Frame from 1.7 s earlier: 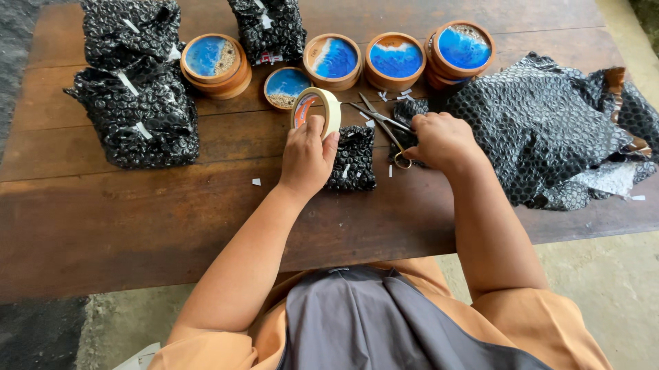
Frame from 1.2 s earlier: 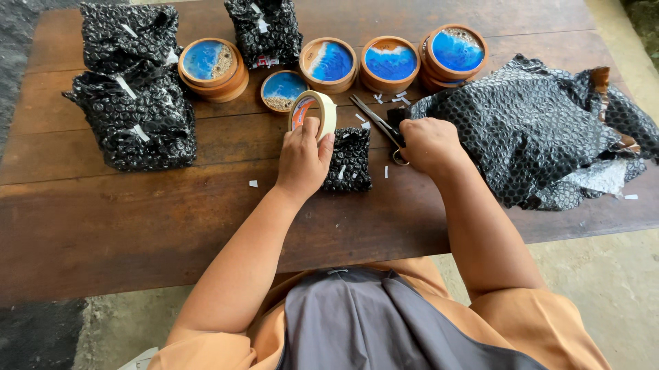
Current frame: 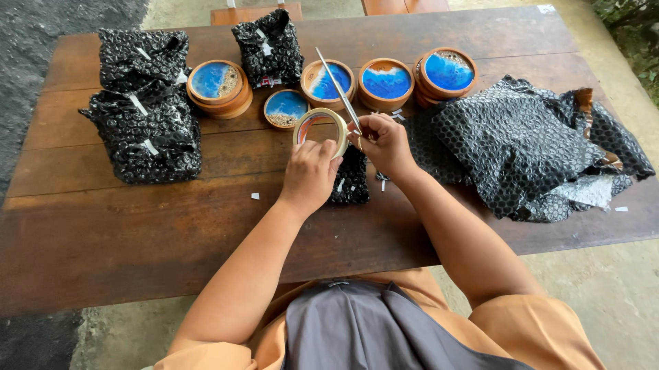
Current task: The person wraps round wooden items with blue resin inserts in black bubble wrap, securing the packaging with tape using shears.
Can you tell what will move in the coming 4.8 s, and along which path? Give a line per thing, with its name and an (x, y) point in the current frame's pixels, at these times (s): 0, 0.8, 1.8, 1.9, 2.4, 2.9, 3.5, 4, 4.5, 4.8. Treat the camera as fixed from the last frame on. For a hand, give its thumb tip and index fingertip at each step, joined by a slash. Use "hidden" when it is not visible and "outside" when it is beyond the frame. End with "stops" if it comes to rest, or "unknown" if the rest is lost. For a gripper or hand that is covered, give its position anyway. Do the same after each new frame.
masking tape roll: (320, 133) (311, 130) (314, 130) (314, 130) (316, 131) (316, 132) (314, 132) (315, 132) (265, 145) (263, 152)
metal shears: (346, 103) (341, 120) (354, 131) (354, 131) (353, 131) (356, 132) (359, 123) (342, 120) (338, 121) (325, 133)
left hand: (342, 160)/(333, 152) (329, 144)/(317, 145) (321, 145)/(320, 146) (321, 145)/(320, 148) (323, 146)/(321, 147) (322, 146)/(321, 147) (322, 147)/(321, 148) (323, 147)/(320, 147) (294, 153)/(282, 150) (272, 131)/(268, 122)
right hand: (351, 136)/(352, 128) (345, 147)/(348, 117) (380, 165)/(382, 136) (381, 165)/(382, 136) (375, 163)/(381, 137) (374, 161)/(385, 143) (375, 155)/(395, 147) (344, 155)/(361, 142) stops

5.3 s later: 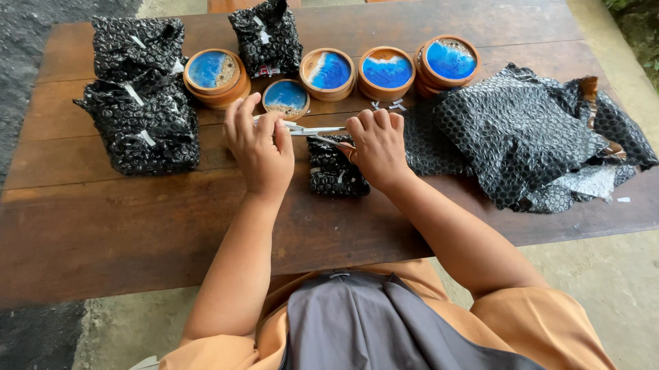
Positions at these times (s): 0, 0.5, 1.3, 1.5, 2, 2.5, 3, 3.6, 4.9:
metal shears: (317, 132) (316, 133) (339, 109) (372, 102) (382, 127) (379, 132) (385, 129) stops
left hand: (278, 120)/(280, 118) (284, 124)/(285, 126) (327, 148)/(329, 131) (329, 154)/(331, 132) (331, 153)/(335, 133) (331, 154)/(333, 135) (334, 156)/(335, 137) (333, 156)/(333, 129) (323, 147)/(332, 145)
right hand: (341, 148)/(355, 132) (339, 146)/(355, 133) (343, 148)/(362, 133) (381, 145)/(401, 128) (399, 163)/(415, 138) (397, 163)/(411, 141) (341, 138)/(343, 127) (351, 133)/(353, 133) (348, 143)/(341, 148)

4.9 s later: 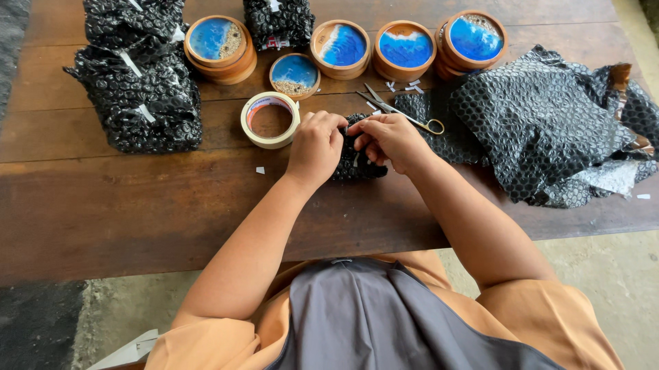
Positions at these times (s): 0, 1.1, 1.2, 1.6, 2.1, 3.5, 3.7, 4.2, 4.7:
masking tape roll: (270, 119) (270, 119) (270, 119) (270, 119) (270, 119) (276, 115) (290, 125) (330, 156) (334, 158)
small black bubble-wrapped package: (355, 152) (353, 151) (354, 150) (358, 147) (355, 146) (362, 115) (359, 121) (257, 113) (247, 118)
left hand: (333, 129)/(344, 127) (336, 137)/(346, 131) (338, 137)/(346, 131) (330, 128)/(340, 126) (330, 125)/(330, 114) (302, 142)/(266, 93) (313, 151)/(279, 104) (345, 183)/(321, 140) (229, 68)/(233, 67)
right hand: (361, 125)/(352, 131) (365, 145)/(360, 143) (363, 145)/(360, 142) (372, 114)/(364, 102) (370, 115)/(372, 116) (383, 97)/(383, 90) (378, 103)/(377, 94) (271, 96)/(275, 90) (222, 35)/(219, 4)

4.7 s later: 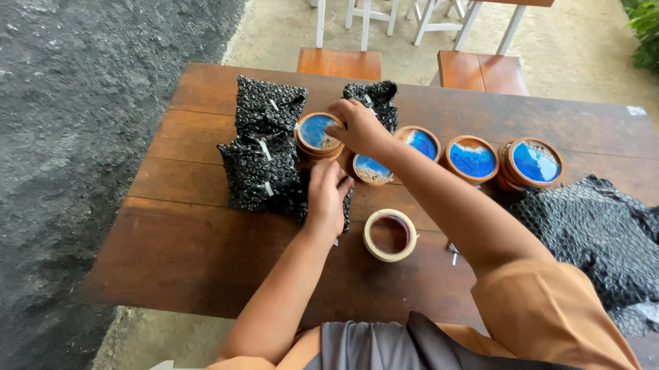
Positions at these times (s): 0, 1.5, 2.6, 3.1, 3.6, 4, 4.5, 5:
masking tape roll: (390, 234) (390, 234) (390, 234) (390, 234) (390, 234) (389, 236) (416, 198) (416, 198)
stack of wooden blue resin coasters: (319, 137) (322, 138) (484, 139) (496, 141) stops
left hand: (334, 163)/(334, 160) (325, 145)/(306, 140) (483, 138)/(475, 130) (486, 128)/(493, 131) (439, 151)/(444, 144) (394, 208)/(404, 203) (429, 229)/(437, 224) (511, 282)/(540, 264)
right hand: (326, 130)/(329, 108) (303, 134)/(322, 119) (474, 126)/(495, 126) (487, 125)/(502, 125) (501, 138)/(519, 119) (393, 272)/(389, 218) (460, 214)/(476, 182) (543, 244)/(560, 219)

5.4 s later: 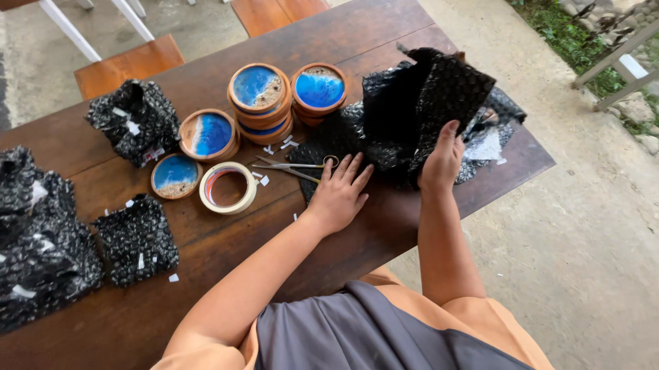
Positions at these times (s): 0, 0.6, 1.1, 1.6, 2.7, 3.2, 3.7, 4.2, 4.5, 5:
masking tape roll: (228, 187) (228, 187) (228, 187) (228, 187) (228, 187) (219, 178) (279, 110) (308, 148) (293, 155) (293, 155)
black bubble wrap sheet: (438, 108) (458, 116) (613, 91) (334, 149) (240, 257) (226, 267) (227, 250) (179, 261) stops
left hand: (366, 196)/(371, 166) (401, 157)/(402, 128) (402, 159)/(401, 129) (277, 171)/(301, 152) (196, 223)/(191, 216) (223, 235)/(221, 233) (209, 220)/(209, 217) (250, 229)/(238, 205) (255, 231)/(237, 196) (233, 219)/(217, 194)
right hand: (454, 132)/(451, 129) (474, 132)/(469, 125) outside (337, 254)/(307, 210) (243, 213)/(230, 200) (231, 171)/(241, 170) (304, 108)/(304, 109) (324, 137)/(331, 136) (296, 137)/(295, 128) (233, 227)/(226, 185)

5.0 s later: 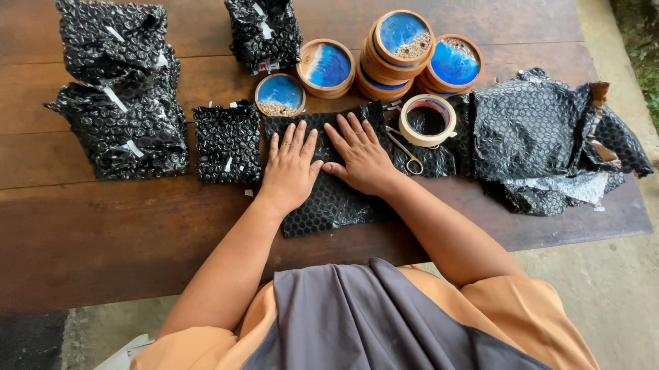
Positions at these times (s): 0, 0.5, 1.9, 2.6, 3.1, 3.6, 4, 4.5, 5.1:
round wooden blue resin coaster: (325, 65) (325, 65) (323, 151) (329, 160) (324, 159) (324, 150) (319, 153) (320, 154) (332, 167)
left hand: (322, 162)/(316, 132) (307, 114)/(303, 93) (331, 178)/(287, 108) (287, 138)/(282, 125) (280, 141)/(258, 124) (278, 116)/(276, 113) (282, 128)/(271, 98) (296, 133)/(295, 127) (322, 159)/(318, 158)
right hand: (322, 169)/(327, 127) (322, 167)/(332, 122) (336, 181)/(338, 106) (325, 195)/(318, 129) (315, 194)/(310, 138) (313, 187)/(309, 134) (311, 187)/(305, 140) (319, 197)/(309, 136) (321, 195)/(329, 120)

